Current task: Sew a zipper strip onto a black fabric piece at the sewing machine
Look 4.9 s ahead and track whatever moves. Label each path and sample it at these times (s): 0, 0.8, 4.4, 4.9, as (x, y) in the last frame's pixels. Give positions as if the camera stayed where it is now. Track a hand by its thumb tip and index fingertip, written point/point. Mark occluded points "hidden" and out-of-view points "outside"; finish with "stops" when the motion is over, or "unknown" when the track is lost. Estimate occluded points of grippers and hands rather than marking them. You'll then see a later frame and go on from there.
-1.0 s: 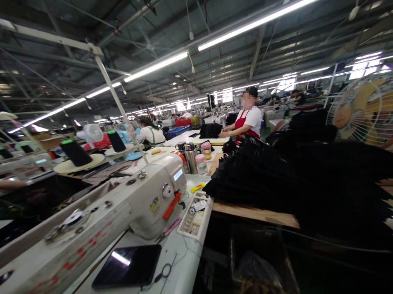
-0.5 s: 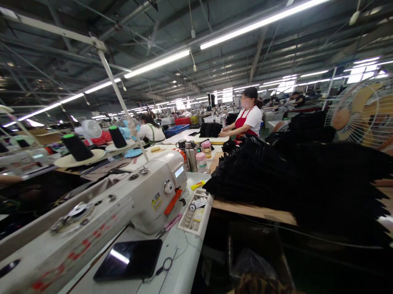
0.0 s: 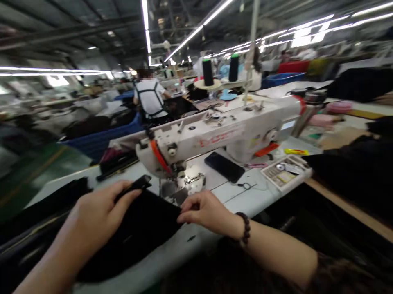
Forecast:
black fabric piece with zipper strip: (136, 229) (104, 248) (154, 212) (155, 213)
left hand: (140, 187)/(136, 187) (107, 201)/(105, 210) (173, 177)/(178, 174) (172, 178)/(176, 175)
right hand: (174, 224)/(181, 220) (163, 234)/(172, 225) (181, 206)/(184, 211) (181, 208)/(185, 211)

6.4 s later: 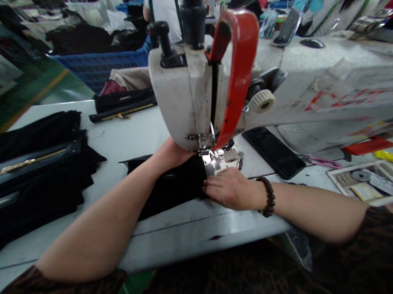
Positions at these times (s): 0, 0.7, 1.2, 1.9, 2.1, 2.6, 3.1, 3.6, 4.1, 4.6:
black fabric piece with zipper strip: (171, 185) (170, 183) (160, 174) (164, 177) (164, 177) (162, 177) (162, 177) (161, 176) (159, 170) (159, 157)
left hand: (200, 142)/(206, 136) (197, 140)/(201, 139) (182, 193)/(200, 179) (196, 193)/(197, 189) (199, 199)/(200, 185) (193, 193)/(201, 185) (198, 197)/(204, 190) (198, 198)/(204, 191) (192, 194)/(203, 188) (188, 178)/(199, 172)
right hand: (206, 190)/(210, 194) (206, 189)/(209, 190) (209, 184)/(206, 182) (222, 204)/(222, 201) (221, 204)/(218, 198) (222, 207)/(217, 195) (225, 208)/(221, 200) (221, 203)/(217, 198) (220, 198)/(210, 191) (211, 190)/(206, 174)

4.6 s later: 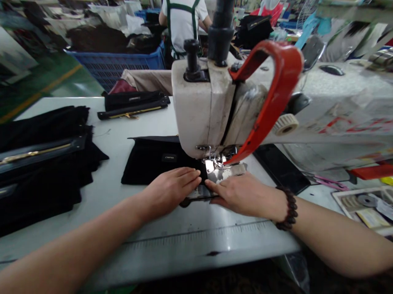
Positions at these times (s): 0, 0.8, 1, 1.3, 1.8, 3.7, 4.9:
black fabric piece with zipper strip: (163, 161) (163, 155) (162, 155) (162, 155) (162, 150) (161, 150) (159, 152)
left hand: (190, 186)/(201, 181) (187, 179)/(200, 177) (188, 179)/(200, 175) (189, 178)/(200, 175) (192, 170)/(199, 168) (195, 163)/(198, 162) (191, 166)/(197, 163)
right hand: (213, 200)/(208, 183) (214, 164)/(219, 166) (216, 170)/(221, 171) (217, 174)/(221, 172) (212, 183)/(206, 172) unknown

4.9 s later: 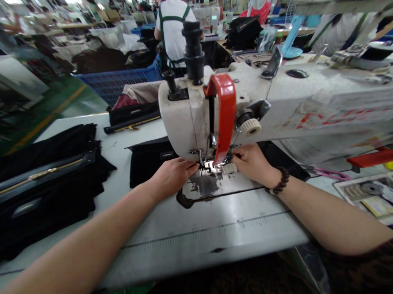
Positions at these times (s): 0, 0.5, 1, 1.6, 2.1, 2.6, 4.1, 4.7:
black fabric piece with zipper strip: (161, 158) (159, 152) (190, 218) (186, 207) (187, 210) (188, 211) (189, 221) (188, 219)
left hand: (191, 169)/(198, 165) (185, 168)/(188, 161) (195, 221)/(204, 199) (194, 253)/(202, 225) (185, 254)/(200, 231) (193, 256)/(211, 231) (206, 273)/(219, 252) (205, 277)/(219, 253)
right hand: (226, 154)/(236, 164) (220, 167)/(225, 171) (218, 199)/(203, 190) (235, 270)/(227, 254) (224, 255)/(217, 242) (228, 254)/(221, 253) (235, 269)/(230, 263) (235, 275)/(236, 282)

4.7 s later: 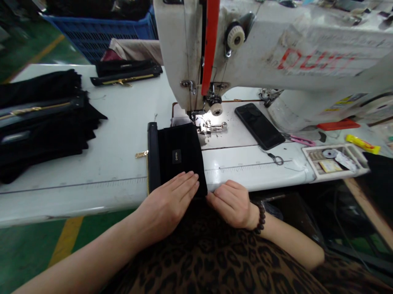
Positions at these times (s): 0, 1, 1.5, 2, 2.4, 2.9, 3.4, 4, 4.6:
black fabric piece with zipper strip: (176, 159) (175, 152) (173, 139) (172, 126) (171, 117) (169, 112) (170, 115) (168, 111) (164, 103)
left hand: (186, 197)/(200, 185) (182, 192)/(199, 182) (180, 172)/(194, 165) (178, 153)/(192, 149) (178, 142)/(191, 139) (180, 137)/(189, 134) (178, 138)/(190, 136) (179, 133)/(189, 131) (182, 126)/(189, 127)
right hand: (210, 197)/(211, 203) (209, 187)/(203, 189) (205, 169)/(200, 174) (204, 164)/(195, 154) (202, 152)/(195, 143) (202, 139)/(204, 142) (199, 145)/(197, 140) (198, 145)/(194, 135) (198, 145)/(194, 134)

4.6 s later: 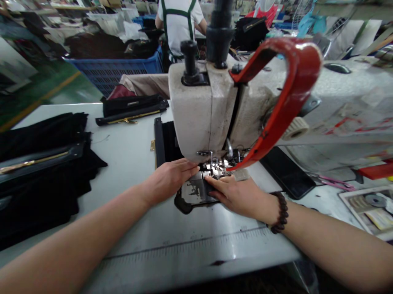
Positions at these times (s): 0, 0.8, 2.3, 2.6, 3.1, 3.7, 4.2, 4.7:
black fabric piece with zipper strip: (173, 147) (172, 147) (165, 204) (166, 207) (166, 198) (165, 183) stops
left hand: (193, 174)/(200, 171) (194, 172)/(201, 171) (201, 203)/(205, 190) (204, 206)/(210, 191) (200, 199)/(210, 186) (204, 204)/(207, 190) (201, 196)/(203, 188) (199, 203)/(210, 196)
right hand: (211, 192)/(205, 177) (210, 193)/(205, 177) (220, 224)/(213, 217) (226, 228)/(223, 224) (220, 210)/(218, 212) (212, 193)/(211, 190) (206, 198)/(206, 171) (232, 210)/(230, 198)

